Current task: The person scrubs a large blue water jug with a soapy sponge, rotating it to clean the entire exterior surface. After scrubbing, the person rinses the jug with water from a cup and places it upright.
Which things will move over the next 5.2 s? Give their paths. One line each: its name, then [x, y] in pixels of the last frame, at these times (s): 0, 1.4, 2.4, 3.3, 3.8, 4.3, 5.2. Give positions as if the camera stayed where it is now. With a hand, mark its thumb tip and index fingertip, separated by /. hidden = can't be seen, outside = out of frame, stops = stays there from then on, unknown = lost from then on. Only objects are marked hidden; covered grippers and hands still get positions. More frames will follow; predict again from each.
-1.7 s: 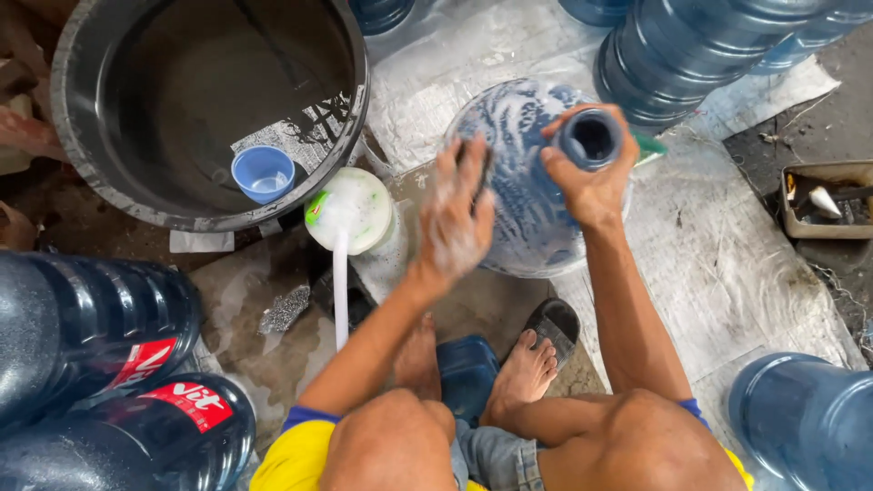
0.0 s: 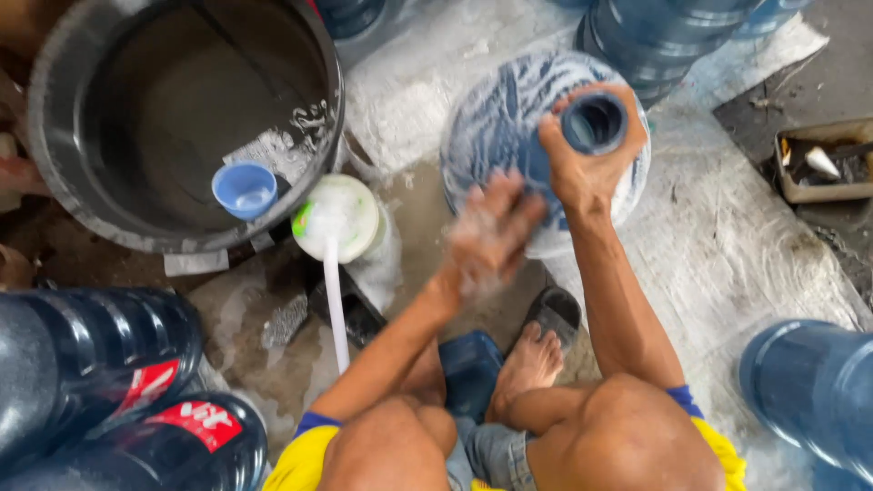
large blue water jug: [546, 154] [513, 142] [522, 124] [519, 139] [511, 135] [517, 126] [512, 131]
dark scrubbing sponge: [516, 221] [556, 180] [523, 188] [593, 188] [609, 144] [552, 176] [559, 209]
left hand: [524, 224]/[530, 193] [561, 106]/[515, 42] [561, 90]/[528, 72] [552, 106]/[543, 89] [552, 97]/[540, 76] [553, 75]/[536, 61] [554, 81]/[531, 57]
right hand: [544, 113]/[566, 101] [536, 185]/[579, 122] [495, 231]/[525, 165] [585, 203]/[609, 174] [565, 169]/[612, 128] [514, 215]/[566, 152] [537, 227]/[598, 180]

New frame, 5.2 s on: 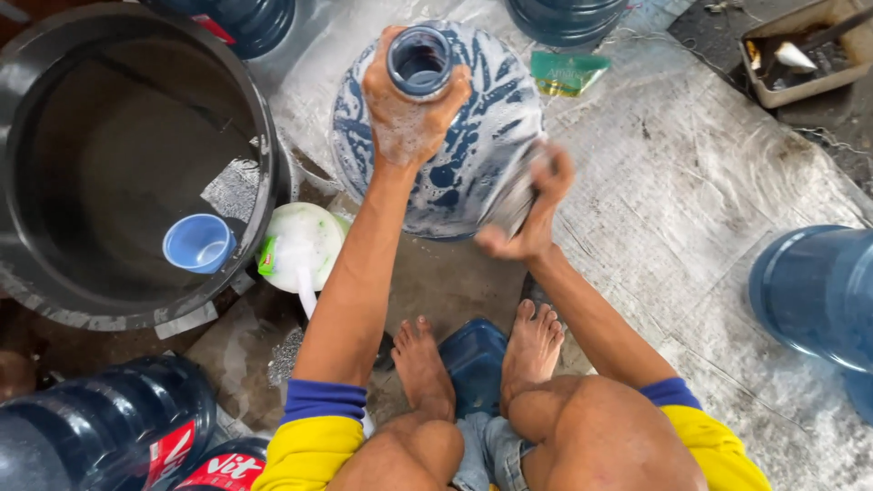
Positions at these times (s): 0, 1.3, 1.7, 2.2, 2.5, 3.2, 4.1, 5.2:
large blue water jug: [436, 132] [437, 134] [432, 126] [442, 148] [455, 163] [446, 122] [426, 143] [412, 145]
dark scrubbing sponge: [516, 195] [548, 148] [547, 140] [544, 177] [562, 120] [509, 194] [485, 170] [363, 224]
left hand: [466, 68]/[435, 48] [468, 69]/[435, 51] [468, 63]/[437, 44] [471, 113]/[465, 96] [481, 74]/[462, 72] [471, 64]/[436, 64] [454, 122]/[389, 77] [364, 216]/[311, 199]
right hand: [497, 219]/[549, 155] [547, 151]/[565, 120] [528, 159]/[558, 121] [530, 189]/[573, 155] [565, 123]/[579, 98] [480, 220]/[548, 163] [451, 232]/[483, 140] [393, 100]/[413, 60]

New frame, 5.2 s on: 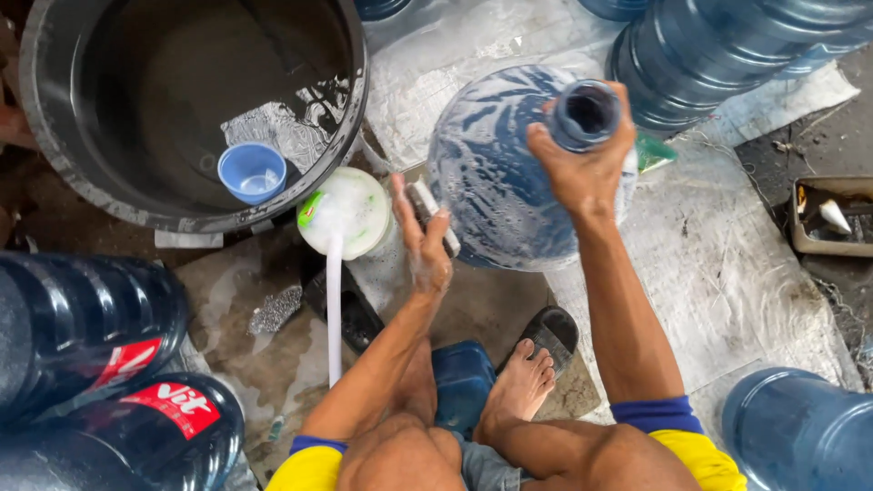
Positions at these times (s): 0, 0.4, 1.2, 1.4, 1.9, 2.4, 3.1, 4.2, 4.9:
large blue water jug: [529, 168] [571, 214] [619, 228] [618, 225] [614, 234] [606, 238] [624, 218] [629, 221] [620, 210]
dark scrubbing sponge: [434, 218] [509, 153] [595, 146] [558, 232] [552, 239] [558, 180] [595, 224] [564, 246] [539, 193]
left hand: [441, 212]/[393, 177] [514, 140]/[504, 102] [602, 175]/[603, 110] [577, 240]/[571, 176] [572, 244]/[558, 179] [572, 191]/[575, 139] [608, 228]/[593, 173] [575, 255]/[556, 208] [551, 205]/[531, 162]
right hand: [532, 122]/[569, 95] [696, 224]/[720, 188] [800, 267]/[833, 248] [804, 282]/[825, 264] [785, 290]/[808, 265] [800, 251]/[795, 224] [820, 225]/[823, 224] [842, 246]/[840, 246] [816, 241]/[815, 239]

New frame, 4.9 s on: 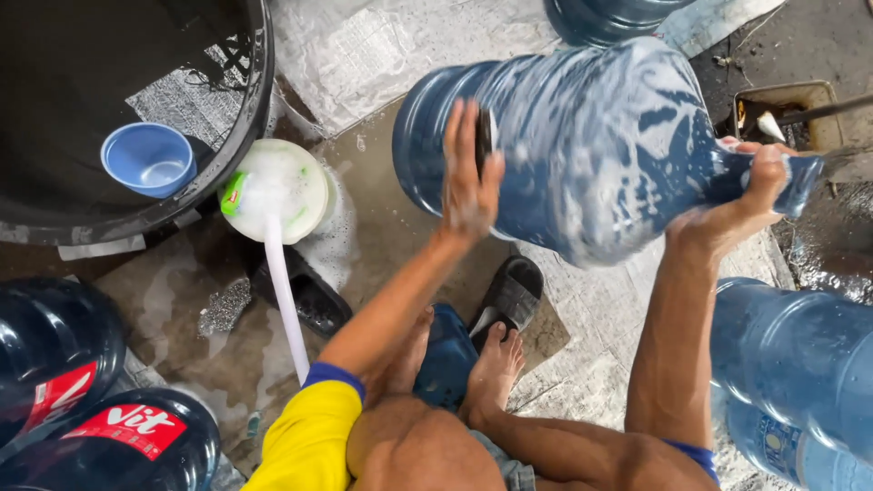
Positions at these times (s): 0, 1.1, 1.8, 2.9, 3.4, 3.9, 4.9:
large blue water jug: [570, 150] [587, 161] [587, 177] [544, 166] [527, 178] [542, 176] [553, 140]
dark scrubbing sponge: [483, 142] [507, 145] [519, 146] hidden [511, 96] [552, 161] [482, 144]
left hand: [497, 154]/[470, 107] [519, 164]/[498, 113] [521, 168]/[503, 117] [310, 180]/[301, 181] [501, 110]/[500, 62] [545, 159]/[552, 129] [499, 164]/[474, 123]
right hand: [768, 161]/[765, 158] [777, 195]/[783, 199] [768, 210]/[786, 201] [729, 184]/[726, 174] [713, 198]/[723, 182] [729, 213]/[730, 209] [716, 207]/[701, 199]

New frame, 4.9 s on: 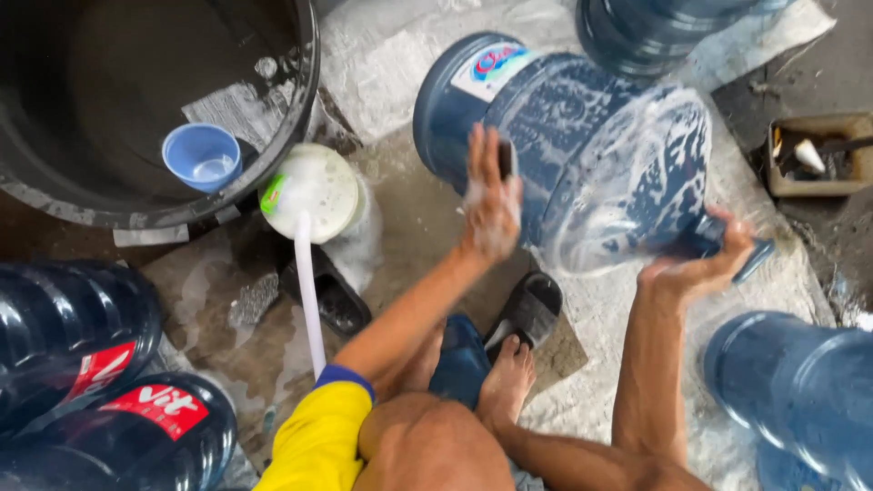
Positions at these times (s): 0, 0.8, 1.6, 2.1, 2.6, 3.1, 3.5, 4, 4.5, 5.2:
large blue water jug: [573, 161] [551, 170] [524, 201] [538, 190] [543, 184] [554, 173] [563, 157] [566, 167] [578, 167] [574, 193]
dark scrubbing sponge: [503, 162] [523, 82] [564, 102] [523, 147] [506, 146] [476, 156] [509, 202] [502, 202] [491, 144] [508, 224]
left hand: [519, 181]/[496, 141] [530, 96]/[524, 52] [538, 111]/[569, 78] [523, 159]/[518, 100] [512, 159]/[502, 116] [494, 176]/[481, 147] [508, 206]/[493, 166] [506, 211]/[480, 171] [506, 172]/[488, 129] [526, 235]/[513, 194]
right hand: [736, 232]/[721, 224] [690, 234]/[707, 226] [669, 262]/[679, 238] [696, 251]/[716, 233] [700, 248]/[716, 235] [704, 242]/[718, 230] [705, 229]/[696, 215] [733, 243]/[743, 238] [738, 244]/[765, 229] [773, 243]/[761, 242]

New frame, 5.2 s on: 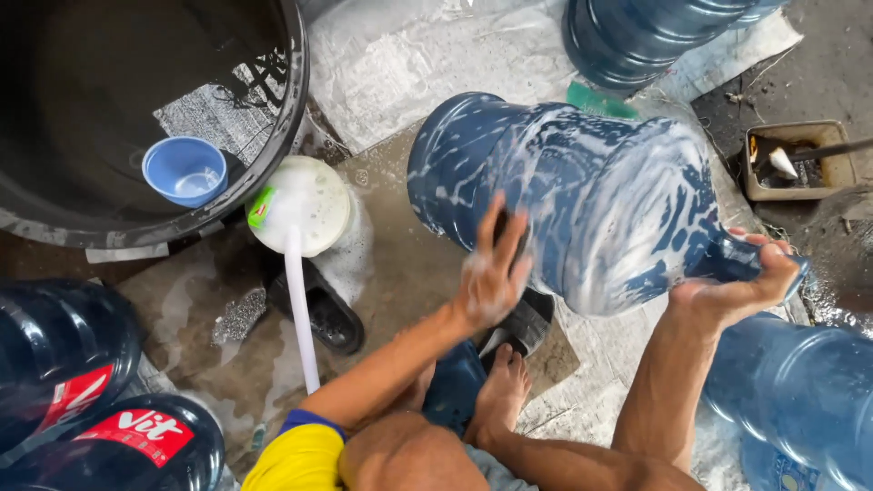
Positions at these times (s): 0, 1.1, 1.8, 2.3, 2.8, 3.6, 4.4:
large blue water jug: [576, 202] [591, 191] [562, 219] [505, 202] [526, 173] [533, 157] [525, 157]
dark scrubbing sponge: [511, 235] [539, 251] [499, 215] [526, 172] [549, 109] [473, 140] [511, 81]
left hand: [528, 245]/[519, 205] [539, 251]/[527, 222] [509, 228]/[504, 192] [528, 203]/[540, 147] [545, 139]/[565, 89] [479, 161]/[503, 125] [500, 111]/[519, 52]
right hand: [773, 253]/[760, 252] [768, 245]/[763, 244] [741, 273]/[731, 271] [610, 224]/[639, 227] [565, 159]/[575, 130] [561, 137]/[575, 111] [564, 144]/[581, 116]

